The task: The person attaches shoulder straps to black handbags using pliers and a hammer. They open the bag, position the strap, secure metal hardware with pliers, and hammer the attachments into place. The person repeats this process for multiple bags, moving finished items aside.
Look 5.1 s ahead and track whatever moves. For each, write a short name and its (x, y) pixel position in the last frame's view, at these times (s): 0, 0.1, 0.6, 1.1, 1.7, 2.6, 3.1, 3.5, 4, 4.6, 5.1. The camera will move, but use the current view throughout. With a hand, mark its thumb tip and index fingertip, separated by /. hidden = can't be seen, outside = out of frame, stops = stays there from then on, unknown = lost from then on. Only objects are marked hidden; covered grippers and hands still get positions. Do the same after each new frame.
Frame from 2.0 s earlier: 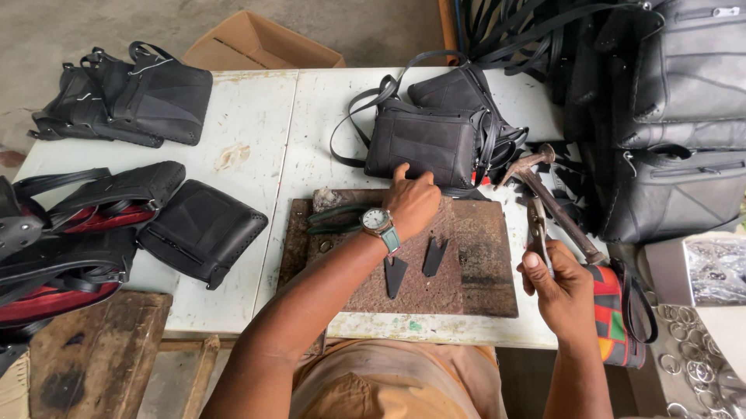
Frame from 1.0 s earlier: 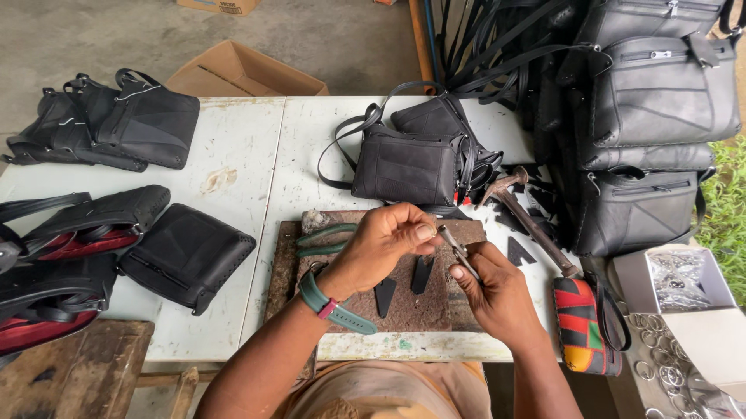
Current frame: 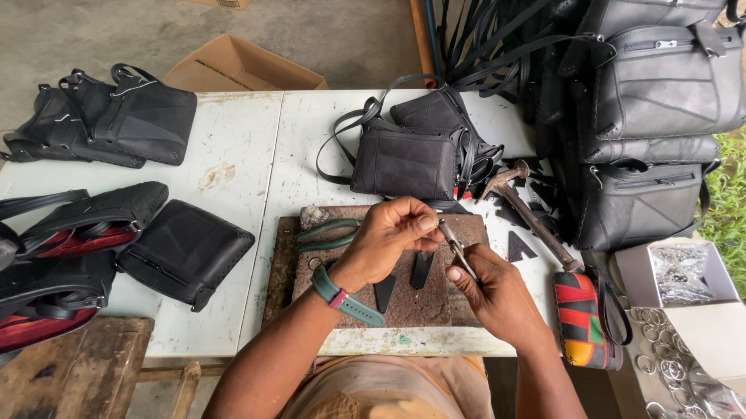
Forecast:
silver slip-joint pliers: (458, 250) (458, 250) (456, 250) (454, 248) (475, 210) (438, 212) (445, 204) (440, 206) (477, 228) (461, 246) (461, 247)
small metal ring: (441, 221) (440, 221) (434, 216) (436, 216) (435, 240) (432, 235) (430, 232) (431, 235) (431, 224) (446, 222) (444, 221)
left hand: (429, 221)/(433, 225) (430, 221)/(433, 223) (428, 216)/(431, 218) (429, 223)/(435, 216) (425, 244)/(426, 223) (419, 239)/(420, 235) (426, 236)/(422, 234) (423, 240)/(417, 239) (429, 232)/(426, 232) (442, 229)/(439, 225) (441, 230)/(441, 216)
right hand: (448, 272)/(461, 275) (448, 272)/(462, 277) (448, 270)/(465, 269) (446, 268)/(462, 273) (441, 243)/(439, 234) (435, 241)/(444, 225) (440, 245)/(443, 228) (436, 248)/(438, 230) (456, 246)/(456, 253) (450, 262)/(463, 267) (453, 263)/(473, 269)

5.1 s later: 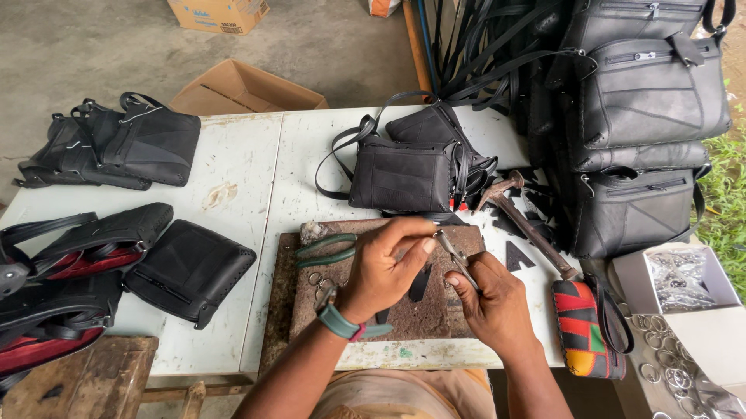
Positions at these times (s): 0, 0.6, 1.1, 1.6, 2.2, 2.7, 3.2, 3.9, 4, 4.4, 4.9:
silver slip-joint pliers: (456, 258) (452, 263) (468, 265) (466, 256) (468, 251) (471, 252) (469, 255) (463, 260) (460, 258) (467, 257) (468, 247)
green-handled pliers: (330, 248) (330, 248) (359, 235) (352, 219) (379, 269) (381, 267) (376, 270) (382, 262) (389, 269) (406, 274) (435, 281)
small metal ring: (437, 233) (432, 240) (448, 238) (446, 235) (443, 233) (441, 234) (437, 240) (444, 235) (443, 233) (449, 232) (459, 222)
left hand: (433, 242)/(433, 228) (424, 246)/(426, 237) (395, 249)/(393, 220) (356, 244)/(351, 236) (356, 306)/(377, 289) (357, 302)/(375, 286) (352, 300)/(364, 290) (366, 286)/(365, 278) (374, 288)/(373, 282) (396, 302)/(399, 294) (434, 316)/(441, 316)
right hand: (448, 274)/(468, 280) (446, 285)/(458, 282) (455, 278)/(479, 296) (453, 263)/(474, 270) (460, 256)/(479, 254) (478, 263)/(483, 250) (479, 270)/(481, 247) (459, 266)/(466, 268) (451, 260)/(462, 270) (468, 253)/(468, 258) (463, 237)/(468, 242)

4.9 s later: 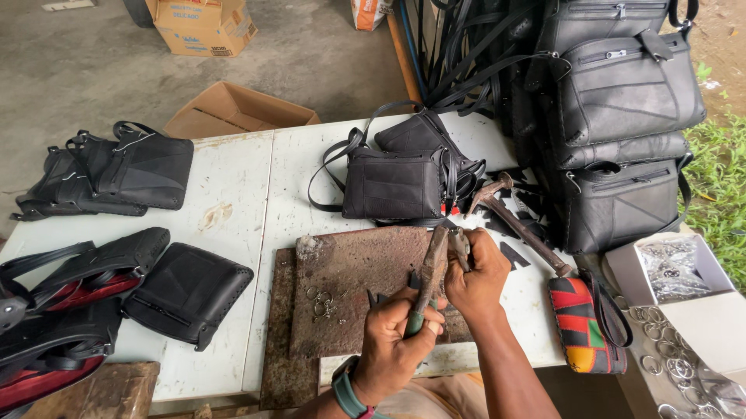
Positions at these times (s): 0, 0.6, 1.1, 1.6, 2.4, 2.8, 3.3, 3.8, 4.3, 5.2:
silver slip-joint pliers: (460, 250) (491, 262) (462, 266) (450, 258) (497, 231) (521, 240) (461, 251) (442, 243) (453, 240) (456, 244)
green-handled pliers: (428, 285) (362, 264) (351, 281) stops
small black handbag with strap: (393, 186) (393, 186) (393, 186) (393, 186) (394, 186) (414, 186) (402, 247) (404, 248) (396, 248) (421, 259)
black notched leather pull tab: (414, 280) (414, 280) (409, 238) (411, 237) (469, 225) (493, 235) (437, 247) (420, 214) (434, 230) hidden
small metal ring: (449, 226) (478, 239) (446, 244) (430, 231) (491, 211) (516, 223) (450, 229) (432, 218) (444, 220) (440, 219)
left hand: (431, 321)/(437, 321) (381, 293)/(388, 270) (411, 249)/(411, 239) (421, 246)/(419, 236) (390, 151)/(371, 153) (385, 174)/(383, 170) (384, 234)/(383, 221) (397, 219)/(393, 215) (378, 228)/(383, 219) (416, 242)/(425, 237)
right hand: (455, 240)/(460, 245) (477, 266)/(494, 283) (452, 276)/(467, 287) (444, 269)/(462, 281) (486, 229)/(493, 240) (510, 236)/(516, 246) (449, 247)/(457, 254) (437, 244)/(451, 251) (439, 234)/(450, 240) (452, 251)/(459, 253)

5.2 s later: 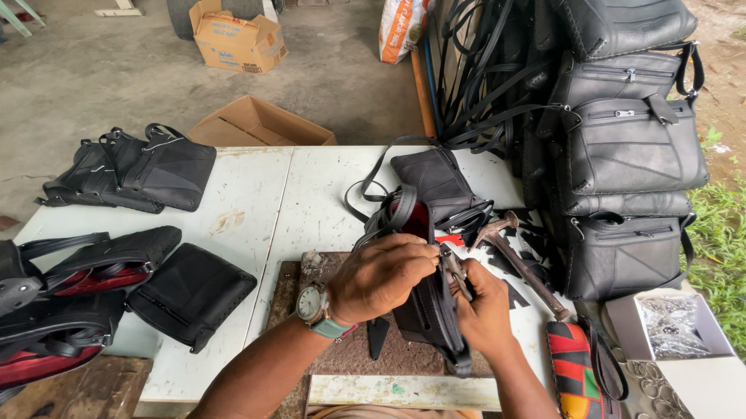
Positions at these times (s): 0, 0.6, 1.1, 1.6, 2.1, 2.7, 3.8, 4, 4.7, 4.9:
silver slip-joint pliers: (457, 275) (461, 270) (469, 268) (451, 275) (468, 279) (464, 282) (465, 289) (463, 287) (474, 344) (474, 344)
small black handbag with strap: (422, 285) (429, 279) (422, 271) (406, 273) (401, 277) (397, 279) (399, 286) (399, 286) (401, 270) (415, 266)
left hand: (420, 268)/(429, 263) (441, 260)/(441, 244) (422, 250)/(426, 238) (410, 250)/(412, 241) (405, 265)/(411, 253) (406, 272)/(412, 259) (401, 281)/(409, 268) (405, 276)/(409, 264) (396, 224)/(395, 218) (388, 217)/(392, 198)
right hand: (452, 282)/(459, 285) (455, 278)/(456, 274) (442, 277)/(460, 278) (440, 279)/(451, 265) (481, 283)/(480, 236) (481, 284)/(485, 242) (481, 294)/(486, 270) (477, 302)/(487, 280) (396, 328)/(434, 265) (433, 274)/(441, 233)

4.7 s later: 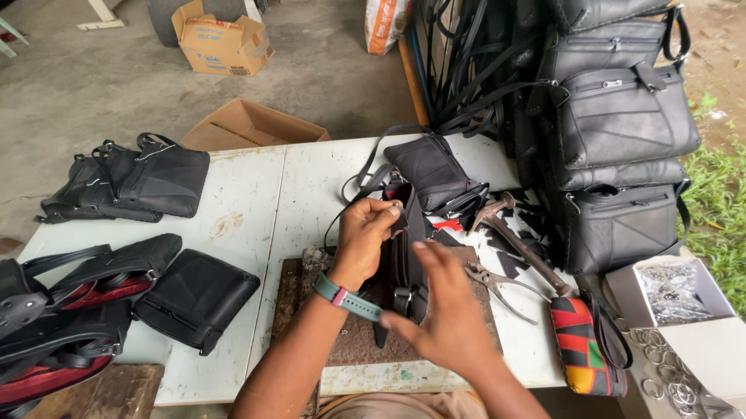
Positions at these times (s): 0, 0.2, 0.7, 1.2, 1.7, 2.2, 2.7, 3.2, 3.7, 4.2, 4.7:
small black handbag with strap: (402, 254) (418, 247) (420, 270) (426, 244) (420, 216) (380, 163) (163, 142) (165, 150) (261, 165) (179, 158) (183, 158)
black notched leather pull tab: hidden hidden hidden (392, 208) (443, 222) hidden hidden hidden hidden hidden hidden
left hand: (395, 209)/(393, 204) (386, 202)/(388, 184) (390, 222)/(388, 223) (384, 196)/(385, 195) (368, 229)/(377, 170) (340, 169)/(341, 117) (128, 150)/(138, 107) (127, 157)/(132, 117) (231, 163)/(222, 136) (179, 164)/(154, 175) (177, 160)/(150, 176)
right hand: (402, 309)/(434, 246) (434, 255)/(439, 214) (448, 263)/(457, 208) (456, 235)/(489, 185) (469, 197)/(502, 151) (436, 157)/(432, 126) (657, 76)/(658, 30) (608, 87)/(617, 78) (419, 125)/(402, 100) (357, 163)/(368, 92) (369, 208)/(372, 174)

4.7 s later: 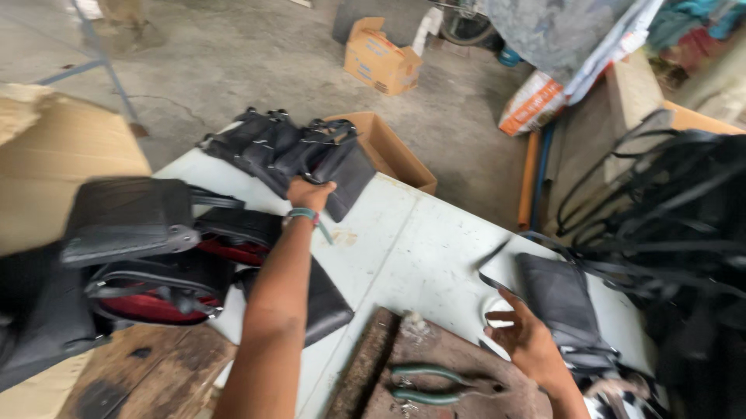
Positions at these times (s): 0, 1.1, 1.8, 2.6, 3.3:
small black handbag with strap: (344, 175) (349, 189) stops
small black handbag with strap: (557, 300) (525, 297) (537, 266) (523, 302) (493, 323)
left hand: (342, 176)/(310, 175) (524, 313)/(502, 281) (524, 297)/(493, 251) (518, 301)/(517, 267) (478, 318)/(465, 286)
right hand: (494, 326)/(509, 290) (550, 328)/(584, 313) (603, 328)/(634, 264) (610, 370)/(615, 350) outside/(605, 418)

